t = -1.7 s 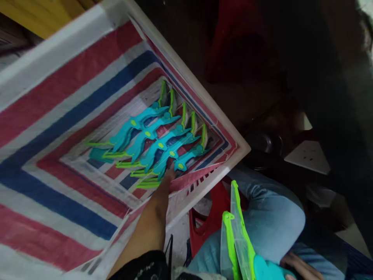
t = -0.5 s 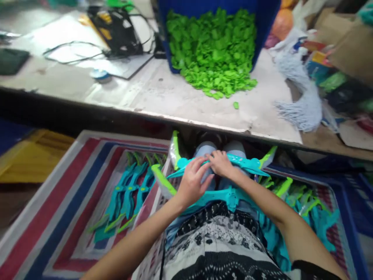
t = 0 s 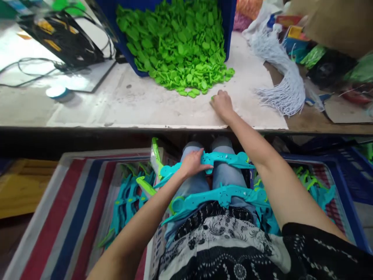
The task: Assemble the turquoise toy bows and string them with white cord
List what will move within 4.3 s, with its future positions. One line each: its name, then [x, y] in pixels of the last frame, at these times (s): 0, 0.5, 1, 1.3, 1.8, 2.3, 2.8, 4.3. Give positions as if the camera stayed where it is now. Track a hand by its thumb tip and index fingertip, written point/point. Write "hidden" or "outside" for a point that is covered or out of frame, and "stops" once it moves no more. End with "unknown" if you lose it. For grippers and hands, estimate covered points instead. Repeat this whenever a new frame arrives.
turquoise toy bow: [211, 159] [212, 158] [217, 156] [218, 156] [214, 155] [215, 157] [212, 159] [212, 159]
small green plastic cap: [213, 98] [212, 158] stops
small green plastic cap: hidden hidden hidden hidden hidden [192, 95] [206, 100] [228, 192]
left hand: [211, 166]/[204, 152] [212, 154]/[205, 159] [216, 156]/[206, 158] [215, 155]/[207, 158] [216, 156]/[208, 160] [213, 157]/[209, 149] [216, 201]/[215, 193] [224, 196]/[221, 182]
right hand: [213, 99]/[214, 100] [215, 157]/[213, 158] [213, 160]/[217, 157] [214, 161]/[218, 155] [212, 160]/[216, 150] [190, 96]/[192, 98] [204, 103]/[206, 105] [237, 192]/[237, 189]

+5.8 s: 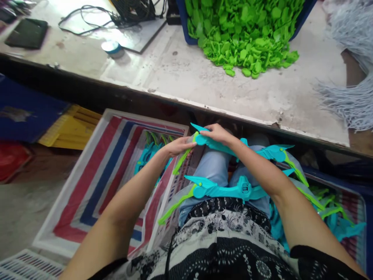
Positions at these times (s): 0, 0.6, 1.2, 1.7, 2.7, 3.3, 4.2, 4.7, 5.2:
turquoise toy bow: [241, 145] [243, 153] [238, 153] [234, 154] [243, 154] [244, 156] [237, 148] stops
left hand: [199, 145]/[194, 147] [198, 149]/[191, 146] [198, 148]/[191, 147] [197, 149]/[194, 143] [190, 148]/[193, 142] [186, 156]/[189, 152] [241, 148]/[240, 142] [242, 185]/[240, 181] [247, 179]/[243, 177]
right hand: [198, 134]/[199, 135] [198, 136]/[195, 131] [238, 165]/[237, 158] [224, 155]/[224, 147] [201, 137]/[197, 128] [206, 160]/[205, 136] [262, 91]/[260, 90] [257, 74]/[255, 76] [253, 176]/[255, 178]

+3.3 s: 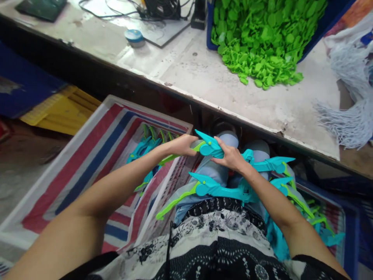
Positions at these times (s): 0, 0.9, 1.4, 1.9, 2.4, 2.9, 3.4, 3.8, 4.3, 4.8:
turquoise toy bow: [247, 159] [241, 151] [240, 152] [240, 152] [240, 152] [240, 152] [240, 152] [241, 150] [238, 154] [238, 153]
turquoise toy bow: [245, 192] [245, 192] [246, 187] [247, 182] stops
small green plastic cap: hidden hidden hidden [257, 180] [247, 185] stops
small green plastic cap: hidden hidden hidden hidden hidden hidden hidden [273, 85] [243, 156] [241, 154]
left hand: [195, 152]/[197, 149] [247, 150]/[246, 145] [244, 187]/[241, 182] [249, 181]/[244, 179] [252, 179]/[247, 179] [252, 182]/[244, 180] [250, 181]/[243, 179] [242, 156]/[240, 156] [245, 145]/[243, 149] [250, 150]/[242, 152]
right hand: [212, 159]/[214, 136] [271, 102]/[269, 101] [268, 86]/[266, 88] [257, 178]/[256, 180] [248, 183]/[248, 185] [244, 186]/[244, 176] [260, 138]/[257, 141] [272, 82]/[269, 85] [245, 158]/[244, 157] [240, 155]/[244, 153]

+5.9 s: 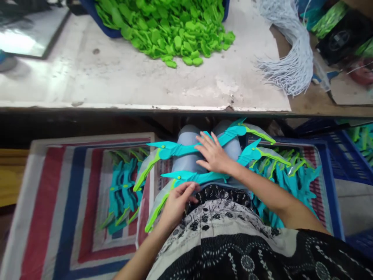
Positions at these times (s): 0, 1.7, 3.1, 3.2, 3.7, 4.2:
turquoise toy bow: [218, 172] [202, 180] [223, 175] stops
white cord: hidden hidden [294, 130] [291, 131] [284, 131] [282, 134]
left hand: [199, 184]/[202, 187] [227, 181]/[235, 164] [261, 144]/[259, 147] [268, 144]/[266, 145] [271, 144]/[268, 146] [272, 145]/[270, 145]
right hand: [198, 166]/[194, 148] [231, 201]/[228, 204] [282, 140]/[280, 142] [281, 139]/[279, 141] [274, 137]/[273, 142] [274, 141]/[271, 144]

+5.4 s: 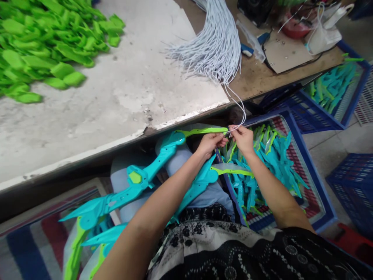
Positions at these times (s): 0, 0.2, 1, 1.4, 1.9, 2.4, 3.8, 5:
turquoise toy bow: [180, 208] [180, 208] [180, 208] [180, 208] [180, 208] [180, 208] [165, 215] [163, 240]
white cord: [238, 126] [230, 127] [209, 172] [192, 209] stops
white cord: hidden hidden [255, 122] [253, 132] [246, 133] [254, 132] outside outside
left hand: [228, 134]/[226, 138] [222, 138]/[220, 145] [155, 200]/[158, 192] [244, 189]/[245, 184] [249, 182]/[250, 180] [255, 176]/[251, 181] outside outside
right hand: [229, 128]/[226, 127] [222, 127]/[219, 127] [264, 158]/[260, 157] [263, 182]/[259, 183] [257, 179]/[252, 179] [251, 177]/[249, 172] [161, 232]/[143, 225] outside

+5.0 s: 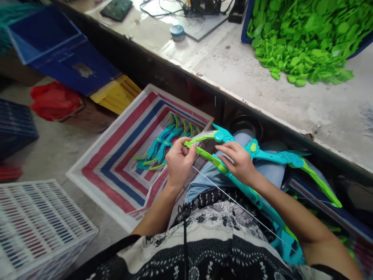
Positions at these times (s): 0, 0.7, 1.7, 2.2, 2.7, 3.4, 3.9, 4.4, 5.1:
turquoise toy bow: [251, 191] [249, 192] [235, 176] [230, 170] [230, 170] [230, 170] [256, 197] [253, 194] [253, 194]
white cord: [326, 202] [326, 202] [326, 202] [326, 202] [326, 202] [326, 202] hidden hidden [273, 177]
white cord: [233, 201] [221, 116] [245, 203] [232, 192] [210, 192] [208, 194] [202, 199] [224, 215] [224, 215]
left hand: [194, 144]/[192, 141] [197, 142]/[203, 144] [192, 135]/[188, 140] [197, 145]/[196, 144] [188, 163]/[190, 161] [190, 168]/[189, 166] [178, 171]/[178, 168] unknown
right hand: [218, 157]/[212, 150] [233, 106]/[230, 113] [193, 138]/[186, 135] [195, 141]/[193, 145] [189, 160]/[187, 162] [188, 165]/[187, 166] [201, 168]/[201, 170] [307, 199]/[303, 201] [303, 191]/[298, 194]

